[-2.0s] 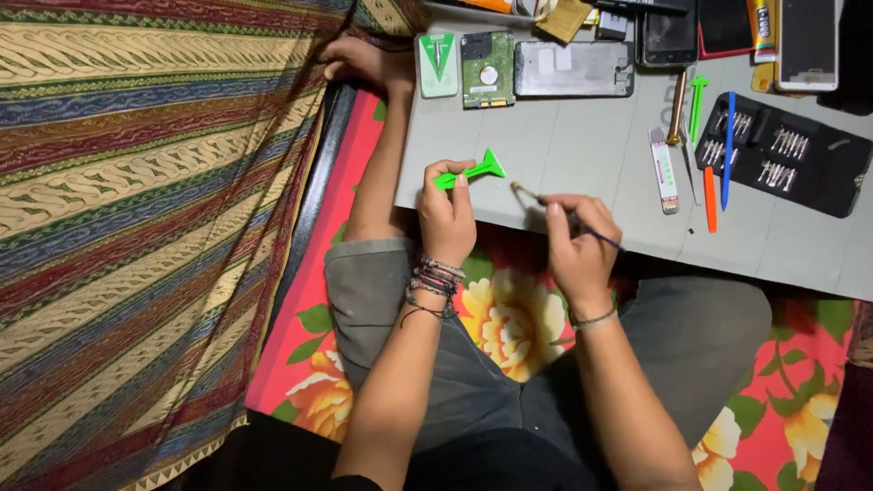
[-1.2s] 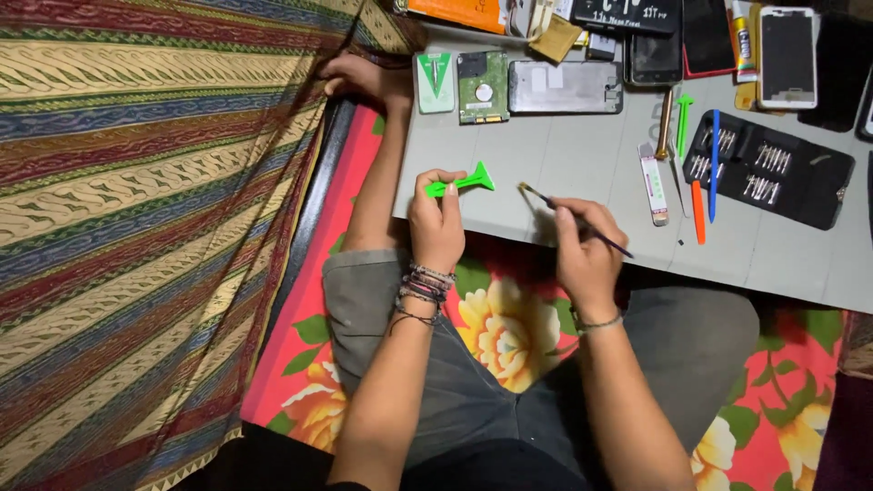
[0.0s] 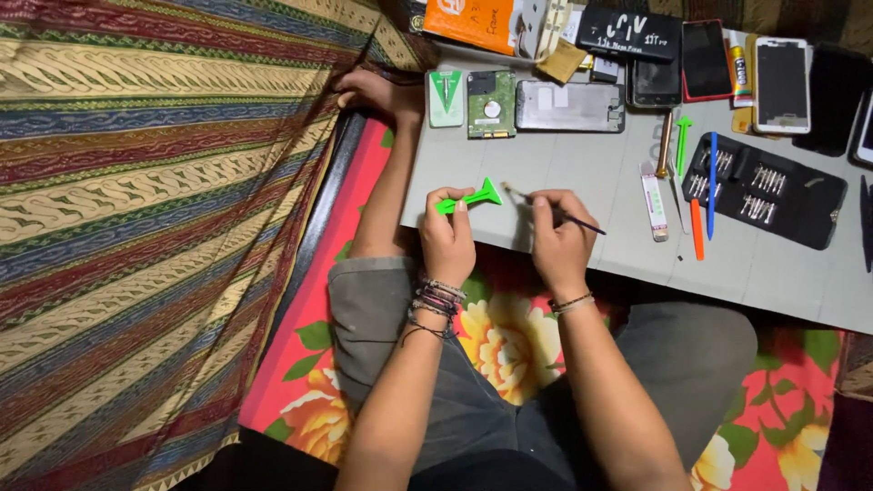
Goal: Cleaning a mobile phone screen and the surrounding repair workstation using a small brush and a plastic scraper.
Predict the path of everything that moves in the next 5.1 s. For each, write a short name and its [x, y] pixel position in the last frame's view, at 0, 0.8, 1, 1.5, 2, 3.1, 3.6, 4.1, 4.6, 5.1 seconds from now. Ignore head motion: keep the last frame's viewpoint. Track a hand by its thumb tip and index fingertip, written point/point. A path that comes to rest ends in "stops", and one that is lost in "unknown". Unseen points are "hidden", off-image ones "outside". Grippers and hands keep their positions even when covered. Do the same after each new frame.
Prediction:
small dark-handled brush: [554, 209] [557, 213] [552, 213] [559, 232] [557, 227] [558, 214] [562, 222] [576, 227] [561, 211] [582, 205]
right hand: [545, 201]/[536, 200] [548, 204]/[541, 202] [539, 206]/[531, 204] [552, 220]/[544, 217] [547, 214]/[538, 214] [545, 201]/[535, 203] [550, 213]/[539, 213] [559, 217]/[548, 217] [545, 200]/[535, 202] [567, 194]/[556, 194]

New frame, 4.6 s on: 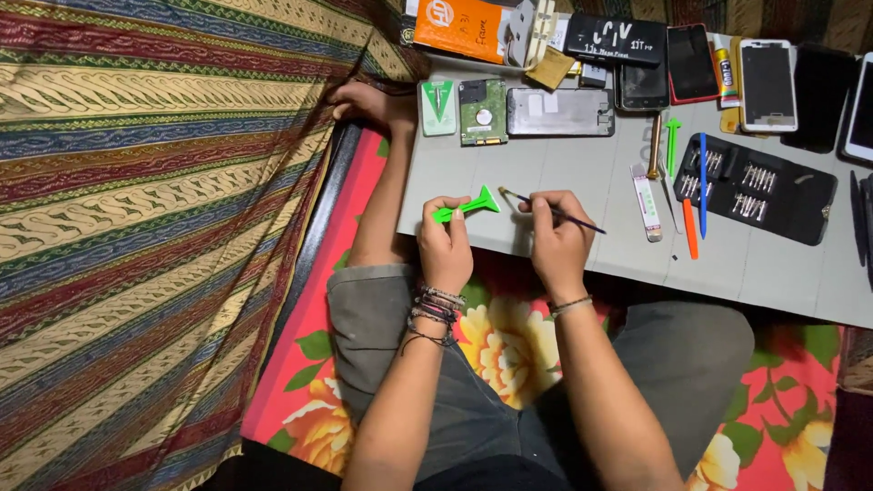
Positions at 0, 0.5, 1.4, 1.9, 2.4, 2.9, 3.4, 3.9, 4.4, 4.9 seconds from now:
wide green plastic scraper: [467, 207] [467, 207] [469, 65] outside [462, 23] [460, 64] [449, 213] [465, 219] stops
small dark-handled brush: [552, 211] [572, 205] [579, 212] [576, 215] [573, 216] [575, 223] [559, 220] [536, 191] [557, 198] [565, 203]
left hand: [453, 212]/[455, 206] [452, 211]/[454, 205] [454, 67]/[448, 56] outside [477, 9]/outside [450, 81]/[457, 49] [438, 222]/[428, 204] [452, 227]/[454, 226] stops
right hand: [537, 202]/[527, 203] [558, 195]/[547, 195] [568, 204]/[561, 201] [566, 206]/[560, 203] [564, 206]/[558, 203] [563, 213]/[557, 209] [549, 210]/[542, 205] [525, 194]/[519, 190] [538, 200]/[532, 197] [547, 204]/[537, 198]

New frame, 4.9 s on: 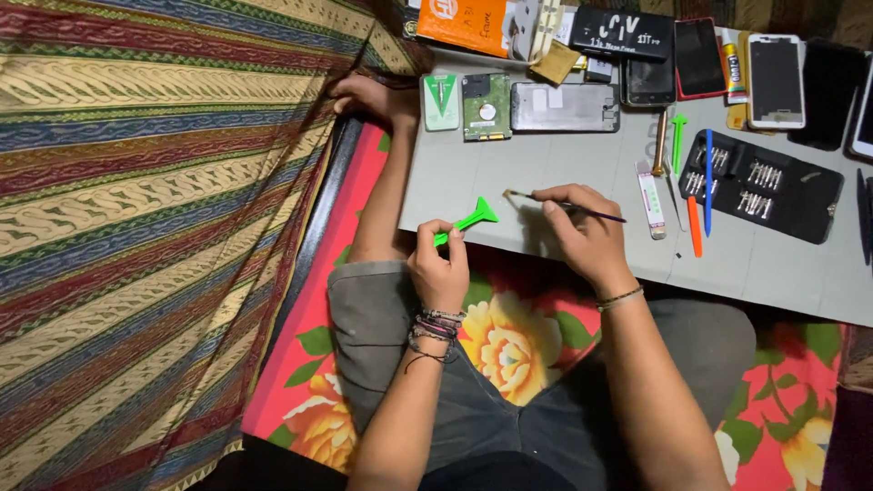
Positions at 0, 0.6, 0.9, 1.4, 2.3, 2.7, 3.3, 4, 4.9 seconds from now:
wide green plastic scraper: [465, 222] [467, 221] [466, 221] [464, 221] [463, 222] [460, 224] [461, 223] [457, 237] [456, 247]
small dark-handled brush: [565, 206] [545, 234] [550, 232] [557, 232] [556, 229] [578, 244] [538, 242] [551, 226] [528, 223]
left hand: [450, 231]/[450, 230] [453, 230]/[452, 230] [452, 230]/[451, 230] [451, 229]/[450, 229] [448, 230]/[448, 230] [447, 230]/[447, 230] [445, 232]/[446, 232] [442, 247]/[446, 239] [446, 257]/[449, 247]
right hand: [547, 206]/[537, 200] [532, 229]/[525, 222] [535, 226]/[526, 220] [542, 226]/[534, 220] [536, 223]/[528, 218] [560, 234]/[554, 230] [525, 232]/[519, 227] [535, 220]/[527, 216] [511, 224]/[503, 222]

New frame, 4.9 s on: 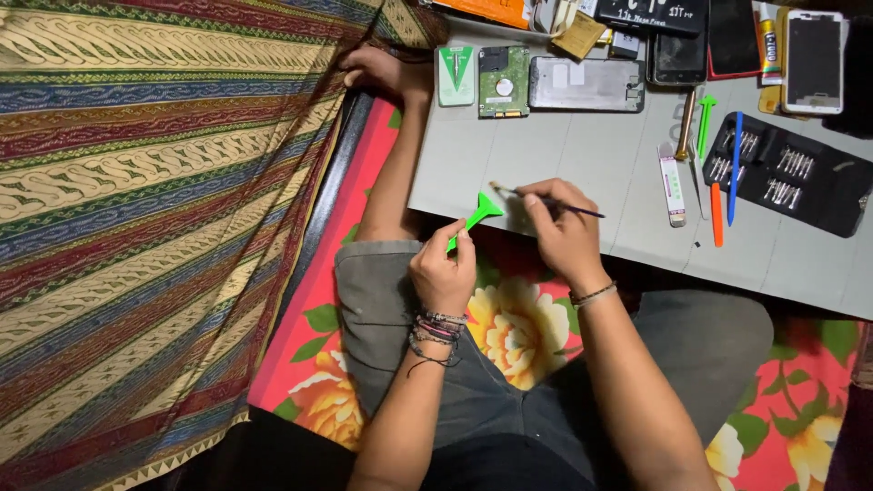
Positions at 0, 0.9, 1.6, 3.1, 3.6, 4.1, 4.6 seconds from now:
wide green plastic scraper: [471, 222] [467, 223] [464, 223] [461, 225] [458, 224] [423, 203] [408, 158]
small dark-handled brush: [547, 200] [546, 202] [555, 206] [550, 224] [547, 212] [563, 195] [535, 221]
left hand: [460, 233]/[463, 223] [455, 234]/[458, 224] [451, 236]/[456, 225] [448, 236]/[453, 226] [444, 236]/[450, 228] [406, 216]/[412, 204] [393, 169]/[398, 159]
right hand: [530, 200]/[521, 198] [530, 200]/[521, 196] [535, 202]/[527, 202] [532, 218]/[523, 214] [528, 207]/[520, 205] [544, 188]/[535, 185] [518, 215]/[512, 214]

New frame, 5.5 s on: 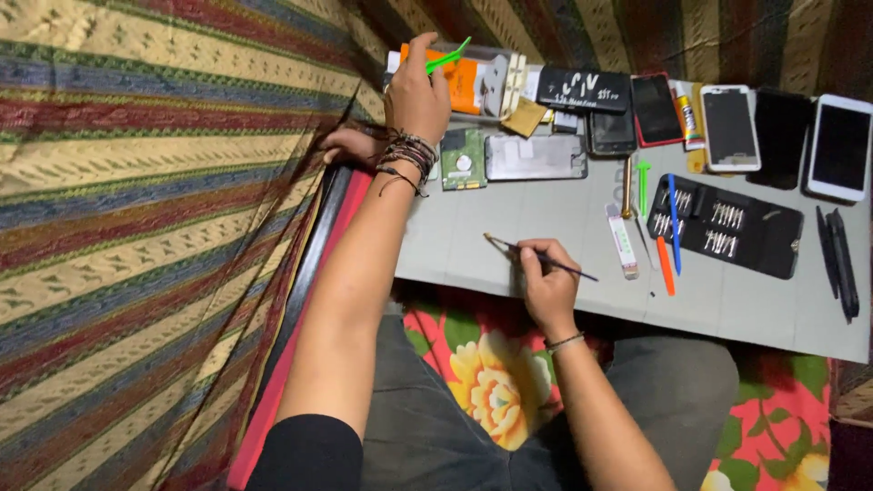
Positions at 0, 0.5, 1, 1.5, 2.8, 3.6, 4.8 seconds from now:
wide green plastic scraper: [445, 60] [459, 71] [459, 65] [428, 74] [429, 75] [420, 83] [861, 401]
small dark-handled brush: [542, 258] [536, 266] [538, 260] [508, 81] [494, 75] [526, 99] outside
left hand: [433, 74]/[435, 40] [461, 91]/[468, 84] [450, 77]/[456, 66] [410, 84]/[422, 71] [411, 93]/[421, 74] [406, 101]/[412, 78] [811, 420]/[830, 397]
right hand: [527, 253]/[521, 249] [521, 257]/[512, 255] [521, 251]/[513, 249] [489, 78]/[479, 65] [485, 73]/[472, 58] [510, 92]/[498, 80] outside

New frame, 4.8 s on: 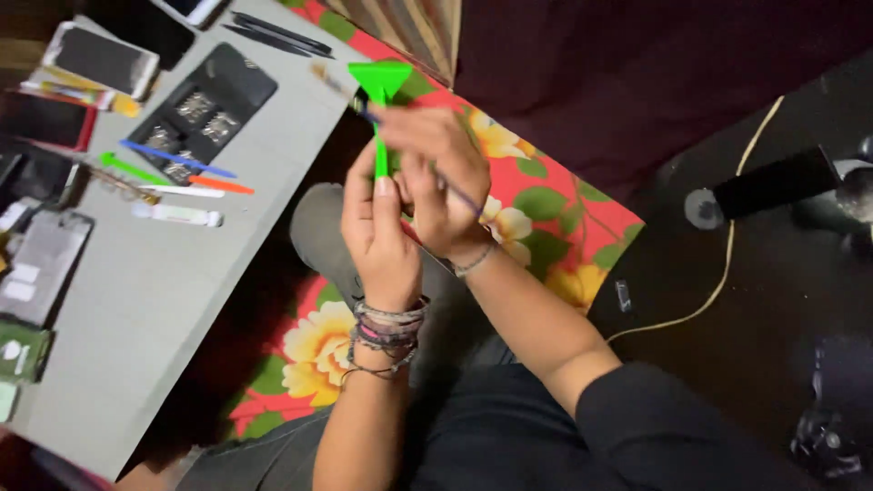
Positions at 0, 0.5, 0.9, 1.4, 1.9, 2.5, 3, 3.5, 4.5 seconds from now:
wide green plastic scraper: [381, 120] [306, 163] [184, 278] [166, 343] [139, 372] [149, 416] [107, 467] [129, 368] [121, 254]
small dark-handled brush: [397, 140] [449, 128] [228, 248] [215, 283] [203, 362] [214, 284] [180, 335] [204, 333] [182, 237]
left hand: [379, 178]/[375, 138] [329, 210]/[331, 184] [214, 315]/[201, 284] [201, 383]/[182, 355] [178, 405]/[147, 384] [189, 437]/[168, 420] [132, 470]/[102, 470] [169, 370]/[125, 367] [193, 280]/[120, 254]
right hand: [396, 160]/[384, 130] [416, 109]/[395, 88] [204, 252]/[190, 259] [182, 291]/[168, 297] [176, 354]/[162, 364] [197, 286]/[185, 297] [171, 361]/[156, 345] [200, 335]/[163, 328] [184, 247]/[142, 226]

